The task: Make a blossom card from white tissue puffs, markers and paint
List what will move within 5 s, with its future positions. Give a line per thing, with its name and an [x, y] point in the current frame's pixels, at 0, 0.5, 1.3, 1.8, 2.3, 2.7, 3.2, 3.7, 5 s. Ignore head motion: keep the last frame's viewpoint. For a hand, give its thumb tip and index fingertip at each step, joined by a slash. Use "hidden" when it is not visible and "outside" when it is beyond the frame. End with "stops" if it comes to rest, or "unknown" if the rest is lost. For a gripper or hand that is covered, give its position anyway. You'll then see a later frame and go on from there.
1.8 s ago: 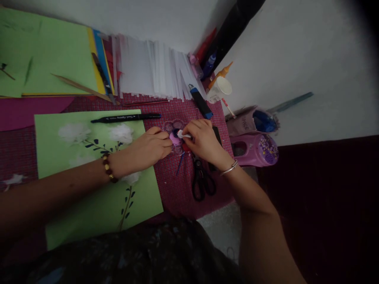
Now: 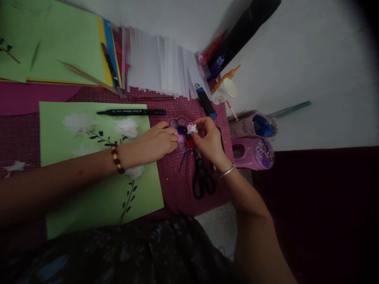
small paint-stained tissue wad: [192, 128] [187, 125] [186, 123] [205, 122] [194, 123] [219, 120] [194, 122] [187, 122] [233, 144]
left hand: [175, 146]/[171, 149] [176, 146]/[172, 149] [179, 146]/[175, 149] [178, 147]/[174, 150] [177, 146]/[173, 149] [168, 141]/[174, 141] [170, 145]/[171, 144] [177, 144]/[173, 145] [164, 186]/[170, 169]
right hand: [194, 133]/[194, 126] [188, 130]/[190, 124] [186, 126]/[191, 128] [203, 127]/[209, 128] [196, 127]/[199, 127] [218, 126]/[220, 126] [194, 125]/[197, 126] [192, 126]/[190, 126] [228, 154]/[231, 149]

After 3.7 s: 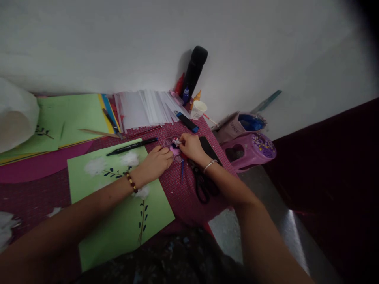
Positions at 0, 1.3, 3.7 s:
small paint-stained tissue wad: [176, 141] [206, 147] hidden
left hand: [172, 160]/[170, 163] [162, 189]/[167, 180] outside
right hand: [181, 143]/[180, 144] [205, 155]/[208, 151] [117, 171]/[125, 169]

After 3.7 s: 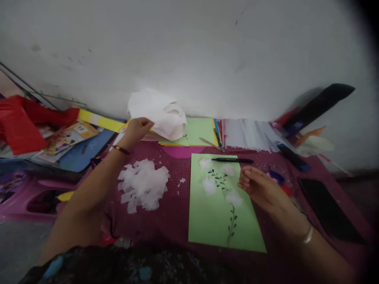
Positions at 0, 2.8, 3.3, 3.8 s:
white tissue sheet: hidden hidden [245, 218] [236, 195]

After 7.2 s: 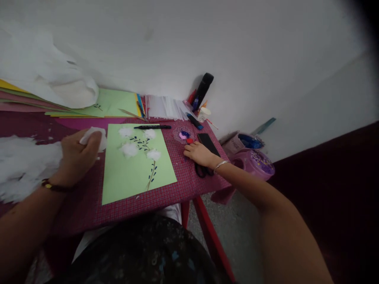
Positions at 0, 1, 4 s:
white tissue sheet: [96, 138] [102, 144] [115, 176]
thin blue paintbrush: hidden [208, 134] [218, 119]
left hand: [98, 135]/[90, 149] [111, 142]/[101, 154] [124, 167]/[117, 175]
right hand: [186, 156]/[187, 156] [213, 132]/[213, 131] [228, 114]/[224, 115]

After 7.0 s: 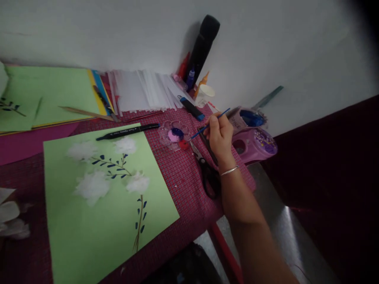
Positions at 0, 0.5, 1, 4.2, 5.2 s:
thin blue paintbrush: [208, 125] [207, 125] [205, 124] [192, 123] [149, 136]
right hand: [212, 115]/[209, 123] [209, 116]/[204, 124] [221, 110]/[217, 118] [198, 111]/[193, 120] [154, 127]/[152, 133]

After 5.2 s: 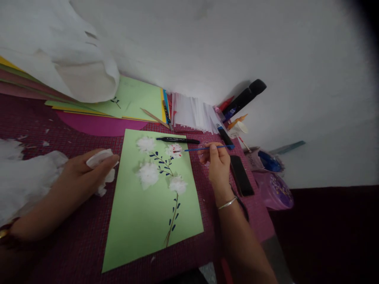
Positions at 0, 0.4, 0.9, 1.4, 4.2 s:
thin blue paintbrush: [204, 149] [197, 150] [200, 150] [198, 149] [243, 148]
right hand: [212, 144]/[207, 148] [209, 144]/[203, 148] [212, 145]/[206, 149] [204, 148]/[199, 149] [248, 142]/[238, 147]

